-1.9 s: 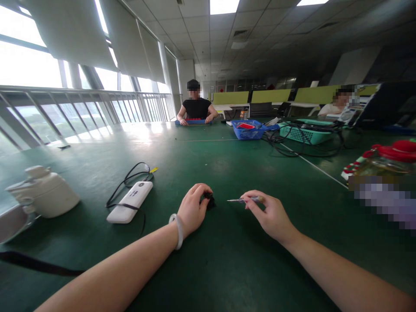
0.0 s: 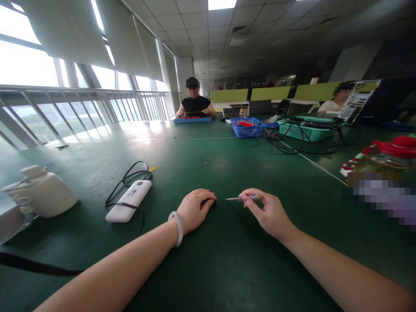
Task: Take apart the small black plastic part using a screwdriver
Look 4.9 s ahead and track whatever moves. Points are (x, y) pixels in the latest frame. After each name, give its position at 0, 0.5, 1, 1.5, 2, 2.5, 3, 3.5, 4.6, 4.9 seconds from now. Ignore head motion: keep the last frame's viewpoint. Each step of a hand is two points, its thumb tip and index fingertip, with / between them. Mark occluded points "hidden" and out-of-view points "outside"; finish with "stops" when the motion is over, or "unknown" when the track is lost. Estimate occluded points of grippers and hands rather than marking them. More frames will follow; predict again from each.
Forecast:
small screwdriver: (244, 198) (245, 198) (245, 198) (244, 199) (243, 198) (238, 220) (233, 229) (231, 213) (232, 207) (233, 206)
small black plastic insert: (211, 201) (211, 202) (212, 201) (214, 200) (214, 201) (219, 205) (219, 205) (216, 198) (215, 193) (219, 184)
left hand: (211, 199)/(217, 199) (201, 196)/(206, 187) (212, 204)/(220, 194) (211, 203)/(217, 189) (211, 204)/(215, 190) (214, 214)/(219, 193) (215, 213)/(220, 195) (214, 212)/(219, 190) stops
right hand: (243, 197)/(240, 201) (244, 197)/(240, 201) (243, 197)/(240, 201) (243, 197)/(240, 201) (243, 199)/(239, 201) (237, 226)/(234, 227) (235, 240)/(229, 237) (235, 226)/(227, 221) (237, 216)/(226, 212) (236, 212)/(230, 209)

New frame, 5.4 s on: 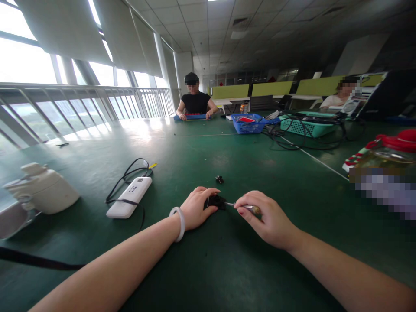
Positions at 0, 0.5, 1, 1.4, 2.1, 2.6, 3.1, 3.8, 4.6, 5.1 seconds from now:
small screwdriver: (242, 207) (238, 212) (237, 214) (247, 198) (238, 186) (237, 189) (237, 183) (241, 193) (244, 198) (244, 198)
black plastic frame: (215, 202) (215, 202) (214, 202) (215, 197) (213, 200) (209, 196) (207, 194) (210, 201) (191, 191) (191, 191)
small black plastic insert: (220, 179) (220, 179) (220, 179) (220, 179) (220, 180) (218, 180) (203, 193) stops
left hand: (215, 208)/(220, 193) (216, 208)/(220, 195) (217, 209)/(219, 194) (212, 194)/(217, 184) (211, 195)/(215, 187) (211, 198)/(215, 190) (207, 195)/(211, 186) (217, 203)/(218, 188) (229, 234)/(235, 229) (224, 222)/(233, 220)
right hand: (239, 208)/(236, 212) (236, 219)/(232, 217) (234, 221)/(231, 220) (245, 202)/(242, 202) (241, 191)/(235, 188) (241, 192)/(236, 191) (240, 189)/(234, 184) (253, 185)/(244, 193) (249, 188)/(243, 197) (249, 190)/(244, 201)

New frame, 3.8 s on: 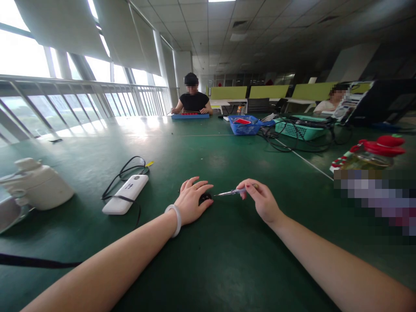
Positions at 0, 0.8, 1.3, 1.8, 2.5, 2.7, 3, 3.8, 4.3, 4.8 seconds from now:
black plastic frame: (204, 198) (187, 189) (187, 189) (187, 189) (190, 187) (190, 187) (192, 185) (193, 188) (192, 189) (195, 190)
left hand: (211, 201)/(212, 187) (221, 230)/(227, 225) (217, 219)/(225, 217) (211, 210)/(222, 205) (193, 180)/(197, 178) (187, 176)/(193, 177) (196, 183)/(198, 180) (202, 189)/(202, 183) stops
right hand: (245, 184)/(237, 191) (241, 187)/(236, 196) (241, 189)/(237, 198) stops

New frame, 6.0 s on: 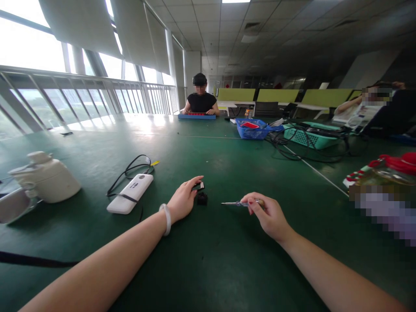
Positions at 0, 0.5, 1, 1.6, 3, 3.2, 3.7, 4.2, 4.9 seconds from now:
small screwdriver: (242, 204) (244, 205) (234, 222) (223, 226) (239, 201) (238, 203) (237, 213) (240, 214) (230, 200)
black plastic frame: (198, 186) (207, 196) (209, 202) (208, 202) (209, 202) (210, 203) (209, 202) (211, 198) (200, 193)
small black plastic insert: (202, 199) (208, 200) (212, 202) (213, 201) (215, 193) (215, 190) (215, 190) (213, 194) (210, 200)
left hand: (194, 191)/(202, 178) (203, 202)/(213, 185) (209, 211)/(216, 186) (210, 210)/(215, 196) (210, 210)/(214, 185) (210, 209)/(215, 186) (211, 210)/(216, 196) (210, 204)/(216, 189) (201, 193)/(207, 182)
right hand: (248, 199)/(241, 205) (248, 201)/(242, 207) (236, 232)/(230, 227) (225, 242)/(222, 238) (242, 204)/(236, 201) (241, 205)/(236, 205) (239, 214)/(233, 216) (250, 215)/(240, 218) (235, 206)/(228, 200)

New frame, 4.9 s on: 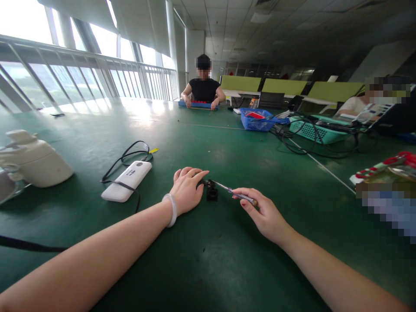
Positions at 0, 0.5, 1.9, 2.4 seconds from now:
black plastic frame: (202, 184) (204, 185) (198, 184) (214, 192)
left hand: (202, 184)/(209, 173) (207, 185)/(210, 181) (199, 185)/(202, 171) (221, 200)/(223, 179)

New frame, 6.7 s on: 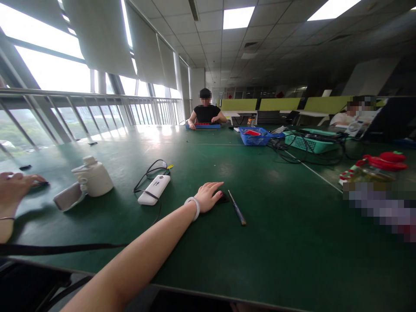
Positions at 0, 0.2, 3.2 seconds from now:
left hand: (221, 191)/(223, 183) (222, 192)/(224, 184) (229, 203)/(226, 182)

